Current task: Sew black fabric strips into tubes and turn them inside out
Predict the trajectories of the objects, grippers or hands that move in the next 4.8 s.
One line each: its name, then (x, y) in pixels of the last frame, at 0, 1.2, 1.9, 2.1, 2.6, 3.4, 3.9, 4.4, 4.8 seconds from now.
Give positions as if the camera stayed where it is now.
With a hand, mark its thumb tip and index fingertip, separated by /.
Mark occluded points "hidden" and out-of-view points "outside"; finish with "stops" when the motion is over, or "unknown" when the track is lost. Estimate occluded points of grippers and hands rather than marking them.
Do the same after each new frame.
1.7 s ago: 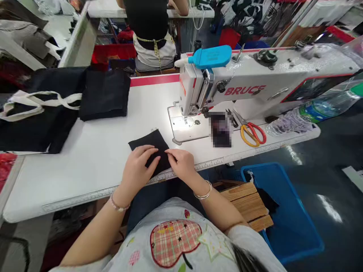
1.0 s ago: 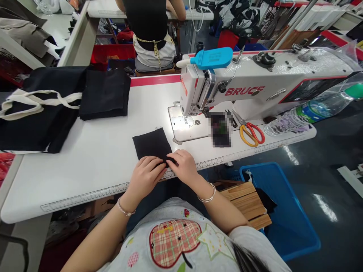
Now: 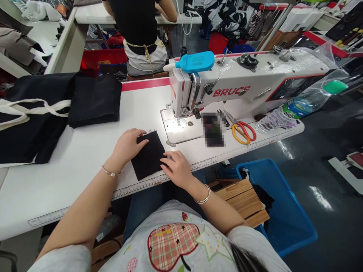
small black fabric piece: (149, 156) (151, 155) (160, 152) stops
left hand: (147, 140)/(147, 135) (154, 135)/(153, 137) (159, 134)/(158, 135) (160, 133)/(158, 135) (159, 133)/(157, 136) (161, 132)/(160, 135) stops
right hand: (162, 164)/(160, 161) (161, 171)/(161, 161) (173, 160)/(165, 157) (171, 161)/(163, 159) (168, 164)/(161, 162) stops

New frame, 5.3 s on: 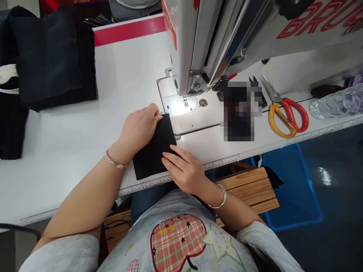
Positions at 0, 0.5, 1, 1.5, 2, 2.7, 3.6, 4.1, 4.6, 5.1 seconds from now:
small black fabric piece: (155, 148) (155, 149) (149, 135) (152, 139) (153, 143) (154, 140) (170, 135) (169, 135) (171, 139) (169, 144)
left hand: (157, 116)/(157, 120) (160, 116)/(164, 120) (171, 161)/(171, 136) (171, 168)/(173, 157) (169, 171)/(173, 166) (168, 168)/(173, 160) (184, 163)/(191, 157) (184, 165)/(190, 161) (170, 116)/(166, 110) (171, 119)/(168, 123)
right hand: (169, 166)/(161, 160) (168, 165)/(162, 160) (177, 168)/(174, 158) (185, 173)/(181, 169) (183, 174)/(179, 168) (176, 175)/(171, 165) (201, 167)/(195, 162) (191, 166)/(187, 156) (191, 165)/(188, 156) (190, 169)/(186, 162)

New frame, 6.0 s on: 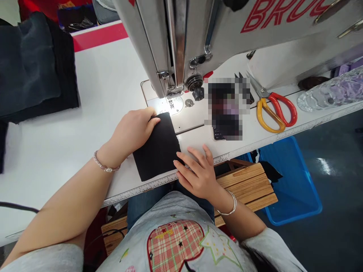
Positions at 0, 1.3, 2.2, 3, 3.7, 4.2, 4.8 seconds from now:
small black fabric piece: (157, 147) (160, 148) (165, 148) (162, 145) (162, 141) stops
left hand: (157, 120)/(150, 124) (163, 116)/(168, 120) (170, 129)/(176, 118) (171, 127)/(175, 122) (170, 123)/(173, 117) (170, 123)/(173, 117) (170, 123)/(176, 116)
right hand: (178, 171)/(174, 164) (179, 170)/(176, 161) (181, 167)/(179, 158) (182, 167)/(180, 157) (182, 163)/(180, 152) stops

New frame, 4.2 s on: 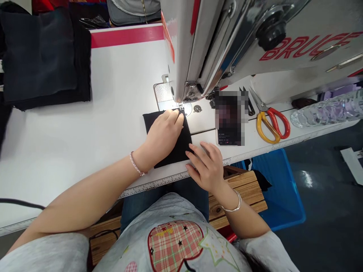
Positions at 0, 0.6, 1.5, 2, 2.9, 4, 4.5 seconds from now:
small black fabric piece: (169, 141) (170, 139) (170, 139) (169, 137) (166, 125) (169, 125) (171, 123)
left hand: (179, 125)/(182, 120) (179, 126)/(185, 119) (178, 124)/(184, 122) (177, 123)/(183, 122) (186, 148)/(189, 143) (183, 152)/(189, 145) (183, 147)/(190, 137)

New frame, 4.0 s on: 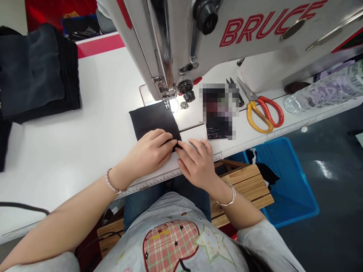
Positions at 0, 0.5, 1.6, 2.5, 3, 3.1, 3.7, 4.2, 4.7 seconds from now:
small black fabric piece: (154, 125) (156, 122) (158, 120) (153, 122) (150, 118) (150, 116) (145, 104) (142, 98) (143, 103)
left hand: (171, 150)/(177, 142) (171, 145)/(177, 134) (167, 143)/(171, 123) (169, 141)/(175, 129) (167, 133)/(172, 123) (167, 132)/(172, 121) (162, 120)/(165, 123) (161, 114)/(162, 119) (166, 128)/(171, 124)
right hand: (179, 159)/(176, 149) (179, 160)/(175, 150) (179, 161)/(176, 151) (180, 159)/(177, 147) (177, 154)/(175, 140) (175, 153)/(174, 138) (170, 144)/(171, 128) (166, 138)/(168, 121) (175, 130)/(175, 118)

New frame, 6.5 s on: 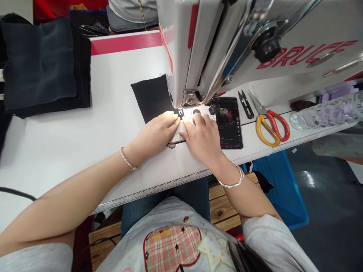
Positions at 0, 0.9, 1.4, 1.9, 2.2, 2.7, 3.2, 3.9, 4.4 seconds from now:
small black fabric piece: (154, 98) (151, 93) (151, 93) (151, 93) (150, 93) (130, 111) (125, 154) (139, 156) (148, 159)
left hand: (176, 128)/(181, 125) (174, 122)/(173, 124) (172, 122)/(174, 122) (171, 122)/(174, 121) (174, 125)/(175, 122) (157, 126)/(165, 127) (168, 163)/(171, 153) (113, 162)/(113, 147) (127, 162)/(122, 142)
right hand: (180, 132)/(186, 127) (180, 134)/(183, 122) (183, 133)/(184, 122) (184, 132)/(185, 123) (186, 132)/(186, 124) (188, 132)/(187, 125) (188, 133)/(186, 125) (191, 187)/(181, 184) (183, 185)/(180, 177)

